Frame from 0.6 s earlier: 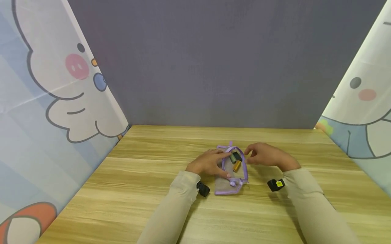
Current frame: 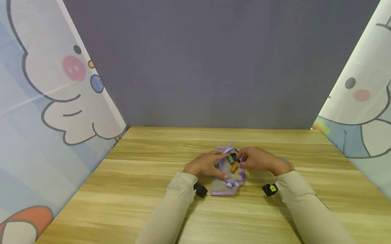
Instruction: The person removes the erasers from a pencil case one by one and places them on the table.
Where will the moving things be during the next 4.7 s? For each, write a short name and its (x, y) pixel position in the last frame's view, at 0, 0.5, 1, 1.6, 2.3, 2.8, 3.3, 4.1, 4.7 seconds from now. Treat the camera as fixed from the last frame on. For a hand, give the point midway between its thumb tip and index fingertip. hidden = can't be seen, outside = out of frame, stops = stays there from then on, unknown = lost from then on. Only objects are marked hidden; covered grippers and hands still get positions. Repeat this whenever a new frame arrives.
right hand: (239, 165) (236, 168) (235, 169) (234, 169) (232, 170) (235, 171) (235, 173) stops

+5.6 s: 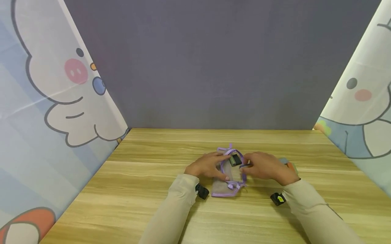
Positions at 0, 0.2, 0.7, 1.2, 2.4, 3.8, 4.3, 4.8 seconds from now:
orange and blue eraser: (245, 166) (247, 165) (252, 164) (257, 165) (265, 164) (274, 163) (276, 163) (277, 164)
right hand: (244, 171) (246, 171) (251, 170) (257, 172) (266, 171) (276, 168) (277, 169) (278, 170)

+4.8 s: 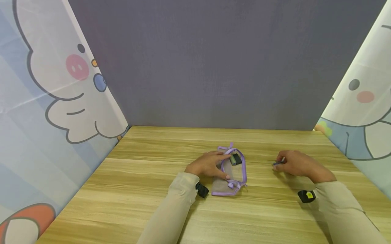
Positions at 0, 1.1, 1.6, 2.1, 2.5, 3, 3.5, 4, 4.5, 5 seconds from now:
orange and blue eraser: (278, 164) (281, 168) (281, 170) (280, 173) (280, 173) (280, 173) (280, 173) hidden hidden hidden
right hand: (279, 170) (283, 175) (283, 173) (283, 170) (280, 167) (276, 166) (270, 165) (257, 164) (245, 163) (242, 161)

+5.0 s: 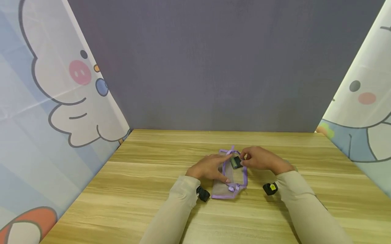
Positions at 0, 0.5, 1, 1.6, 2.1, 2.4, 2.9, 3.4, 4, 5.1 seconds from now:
right hand: (242, 164) (239, 163) (240, 163) (240, 166) (240, 168) stops

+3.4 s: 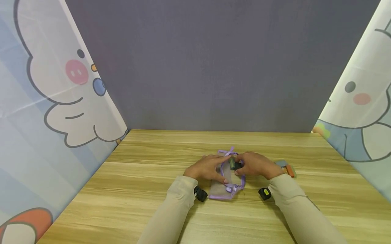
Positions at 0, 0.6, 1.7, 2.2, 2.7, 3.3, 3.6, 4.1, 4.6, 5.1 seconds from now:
black eraser: (238, 165) (239, 165) (239, 165) (239, 164) (240, 164) (241, 165) (242, 164) (244, 164) (246, 162) (252, 160)
right hand: (236, 171) (238, 171) (238, 170) (239, 170) (239, 169) (241, 168) (242, 168) (244, 168) (246, 167) (252, 164)

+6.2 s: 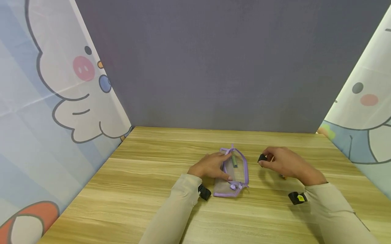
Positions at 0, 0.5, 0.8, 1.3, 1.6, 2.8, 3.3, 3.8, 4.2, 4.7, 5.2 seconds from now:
black eraser: (262, 159) (263, 162) (265, 164) (267, 168) (269, 169) (282, 178) (280, 181) (280, 182) (280, 182) (280, 181) (276, 181)
right hand: (263, 162) (264, 166) (266, 168) (269, 172) (271, 176) (287, 184) (286, 186) (287, 185) (287, 184) stops

